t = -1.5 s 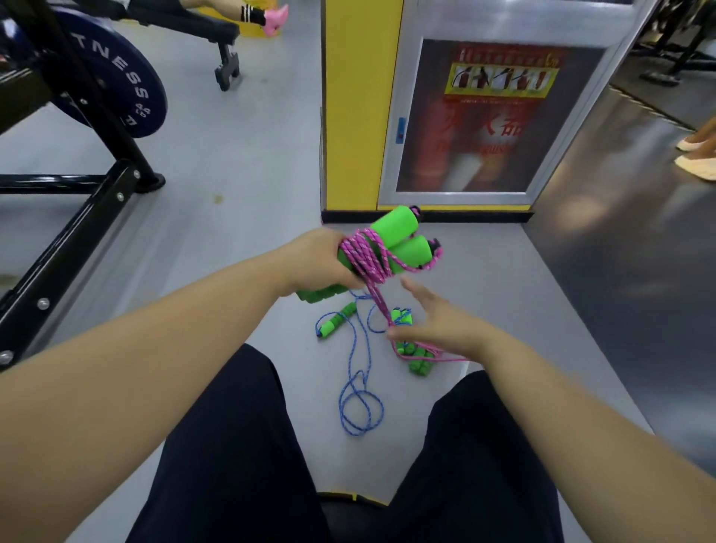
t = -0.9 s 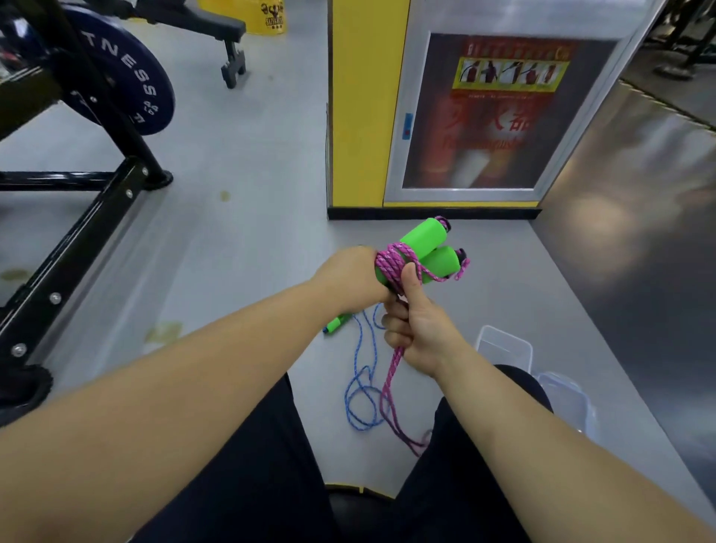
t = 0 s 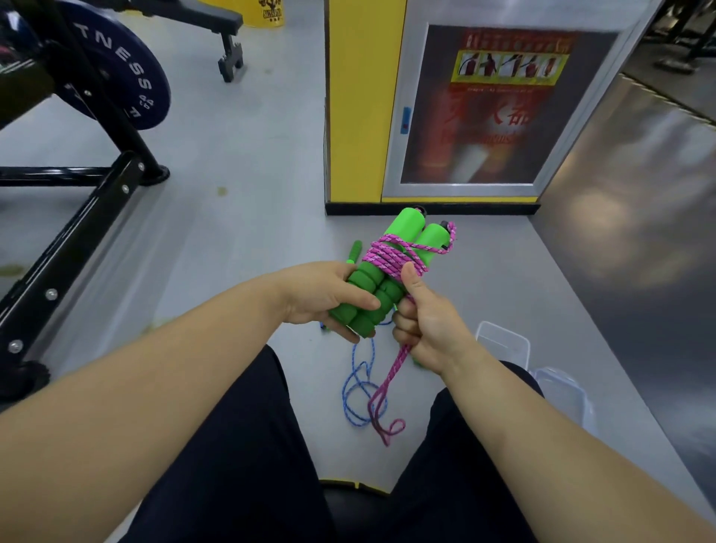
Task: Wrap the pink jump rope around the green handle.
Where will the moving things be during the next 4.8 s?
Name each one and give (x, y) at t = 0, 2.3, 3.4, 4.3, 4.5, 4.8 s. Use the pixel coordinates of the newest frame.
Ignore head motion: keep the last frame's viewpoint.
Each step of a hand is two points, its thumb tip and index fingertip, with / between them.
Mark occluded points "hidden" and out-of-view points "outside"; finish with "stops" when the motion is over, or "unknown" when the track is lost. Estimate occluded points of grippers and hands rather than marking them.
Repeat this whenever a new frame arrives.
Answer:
pink jump rope with green handles: (392, 264) (434, 329) (387, 300) (402, 271) (403, 275) (407, 283)
left hand: (378, 305)/(387, 297) (378, 343)/(396, 336) (362, 313)/(360, 304) (386, 298)/(382, 274) (390, 302)/(386, 277) (396, 313)/(391, 282)
right hand: (404, 262)/(406, 290) (458, 275)/(460, 293) (389, 311)/(411, 317) (414, 314)/(419, 314) (383, 339)/(390, 318) (396, 318)/(387, 317)

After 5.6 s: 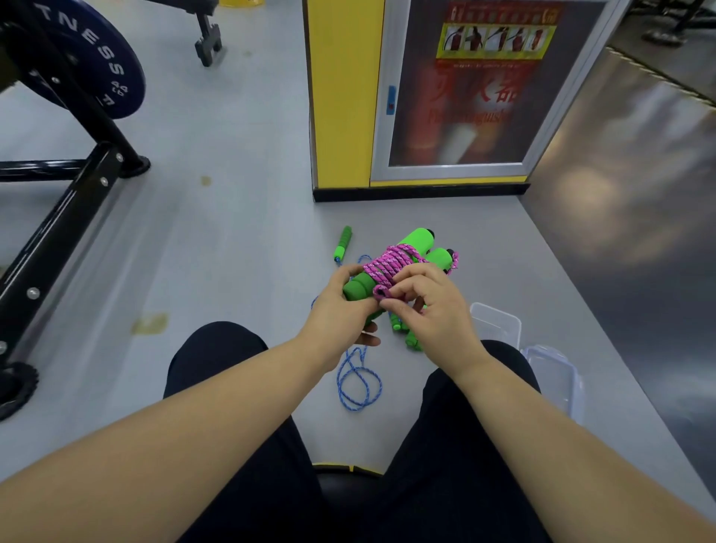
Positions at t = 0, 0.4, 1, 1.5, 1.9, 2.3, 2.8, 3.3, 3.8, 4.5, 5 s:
pink jump rope with green handles: (392, 264) (391, 265) (393, 256) (399, 242) (396, 245) (391, 243) (391, 252) (388, 248) (387, 240) (382, 243) (378, 275)
left hand: (384, 296)/(374, 266) (386, 296)/(374, 266) (377, 286)/(369, 252) (387, 281)/(386, 247) (387, 280)/(390, 252) (384, 280)/(383, 246) (389, 285)/(384, 255) (388, 278)/(385, 251) (380, 271)/(383, 246) (379, 277)/(379, 250) (378, 289)/(384, 265)
right hand: (381, 300)/(385, 297) (392, 291)/(400, 298) (406, 292)/(409, 286) (396, 265)/(398, 253) (392, 267)/(394, 262) (395, 263)/(394, 264) (401, 260)/(403, 275) (394, 258)/(411, 274) (391, 254)/(388, 270) (391, 270)/(374, 265) (383, 267)/(388, 268)

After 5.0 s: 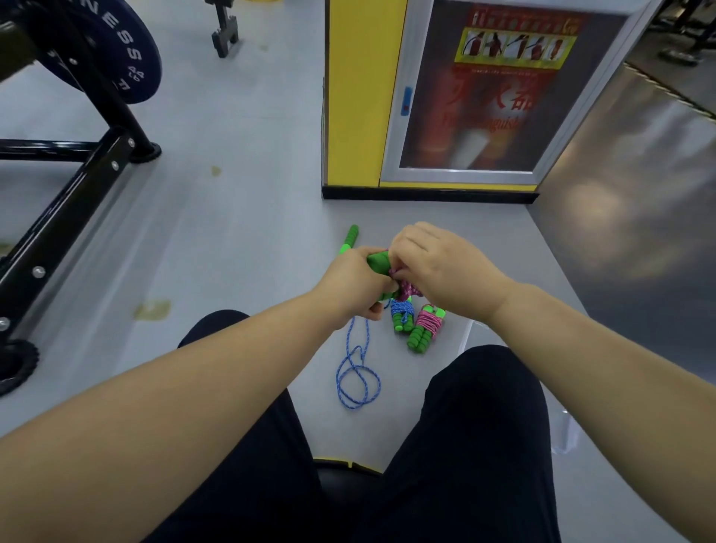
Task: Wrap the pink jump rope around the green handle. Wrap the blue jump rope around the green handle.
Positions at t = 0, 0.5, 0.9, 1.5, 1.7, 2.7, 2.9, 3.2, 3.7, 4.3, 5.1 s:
pink jump rope with green handles: (392, 272) (400, 279) (395, 292) (406, 288) (412, 296) (422, 354) (431, 347) stops
blue jump rope with green handles: (357, 350) (357, 350) (357, 350) (357, 350) (357, 350) (357, 350) (357, 350) (378, 286) (364, 291) (354, 290) (373, 214)
left hand: (390, 286)/(397, 263) (398, 291)/(398, 295) (393, 304)/(394, 301) (395, 309)/(397, 299) (399, 310)/(402, 312) (394, 356)/(386, 363) (368, 345)/(361, 349) (361, 340)/(350, 335) (358, 347)/(359, 350) (343, 332)/(336, 327) (344, 222)/(347, 246)
right hand: (397, 264)/(401, 265) (399, 248)/(391, 233) (386, 286)/(378, 279) (442, 249)/(422, 270) (430, 264)/(417, 269) (406, 346)/(411, 357) (419, 346)/(428, 351) (438, 356)/(443, 362) (363, 353)/(370, 349) (367, 350)/(372, 344) (413, 280)/(410, 287)

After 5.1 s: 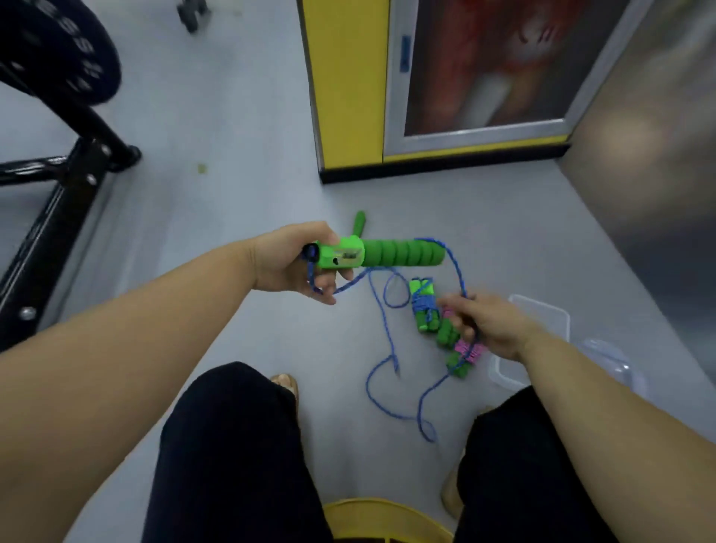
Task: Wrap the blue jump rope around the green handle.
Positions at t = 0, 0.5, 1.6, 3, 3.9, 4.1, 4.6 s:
blue jump rope with green handles: (380, 255) (404, 277) (368, 234) (411, 192) (294, 257) (365, 262) (385, 246)
left hand: (342, 251)/(350, 278) (330, 350)/(364, 317) (393, 322)/(403, 290) (465, 245)/(478, 213) (323, 252)/(309, 257) (410, 289)/(398, 283) (419, 243)/(406, 245)
right hand: (441, 300)/(439, 310) (594, 250)/(588, 264) (519, 170)/(511, 214) outside/(508, 49) (495, 275)/(486, 300) (481, 163)/(490, 193) (491, 291)/(482, 277)

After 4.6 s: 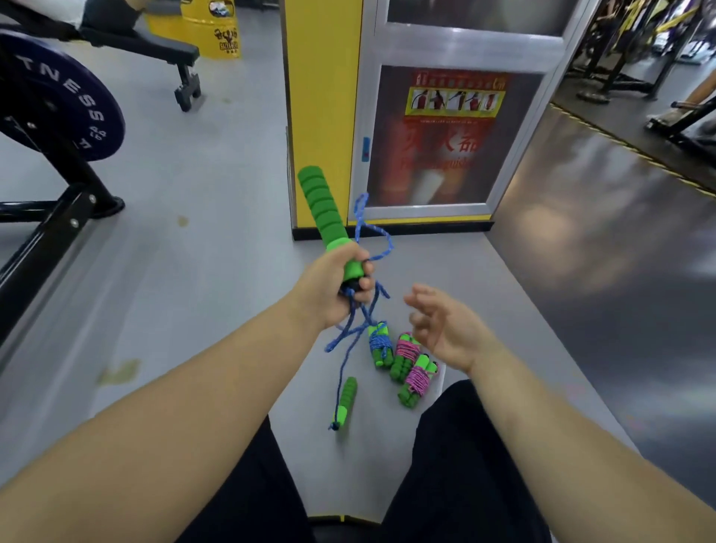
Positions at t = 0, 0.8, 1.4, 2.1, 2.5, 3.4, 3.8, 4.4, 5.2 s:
blue jump rope with green handles: (347, 263) (348, 287) (366, 277) (321, 325) (375, 321) (385, 358) (367, 357) (372, 374) (376, 373)
left hand: (367, 261)/(359, 260) (381, 305)/(365, 297) (383, 260)/(376, 259) (334, 344)/(322, 342) (364, 354)/(347, 346) (381, 304)/(370, 315) (363, 313)/(365, 326) (368, 321)/(386, 339) (385, 353)/(389, 374)
right hand: (412, 297)/(407, 288) (409, 207)/(402, 230) (397, 371)/(402, 349) (412, 297)/(425, 293) (380, 328)/(369, 287) (362, 327)/(380, 314) (412, 297)/(399, 306) (376, 314)/(371, 311) (376, 327)/(386, 315)

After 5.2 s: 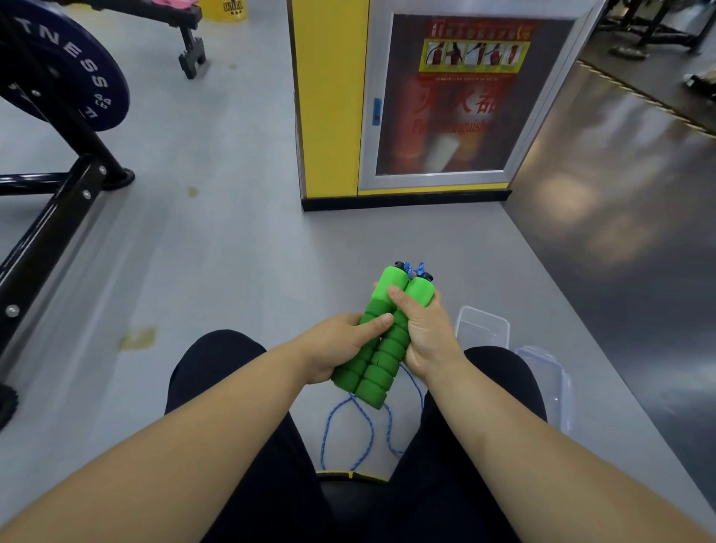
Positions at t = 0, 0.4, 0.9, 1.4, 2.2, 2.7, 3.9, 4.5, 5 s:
blue jump rope with green handles: (384, 336) (387, 330) (375, 313) (357, 279) (365, 290) (350, 274) (376, 298) (353, 285) (403, 295)
left hand: (393, 316)/(396, 338) (401, 325)/(404, 333) (389, 342)/(391, 329) (346, 294)/(372, 305) (319, 283)/(324, 281) (351, 302)/(358, 300) (374, 328)/(407, 319) (318, 291)/(318, 297) (370, 321)/(371, 297)
right hand: (383, 290)/(395, 279) (394, 276)/(399, 272) (444, 246)/(425, 267) (407, 236)/(398, 231) (373, 284)/(376, 278) (386, 306)/(410, 237) (398, 248)/(399, 269) (355, 297)/(353, 301) (408, 274)/(405, 291)

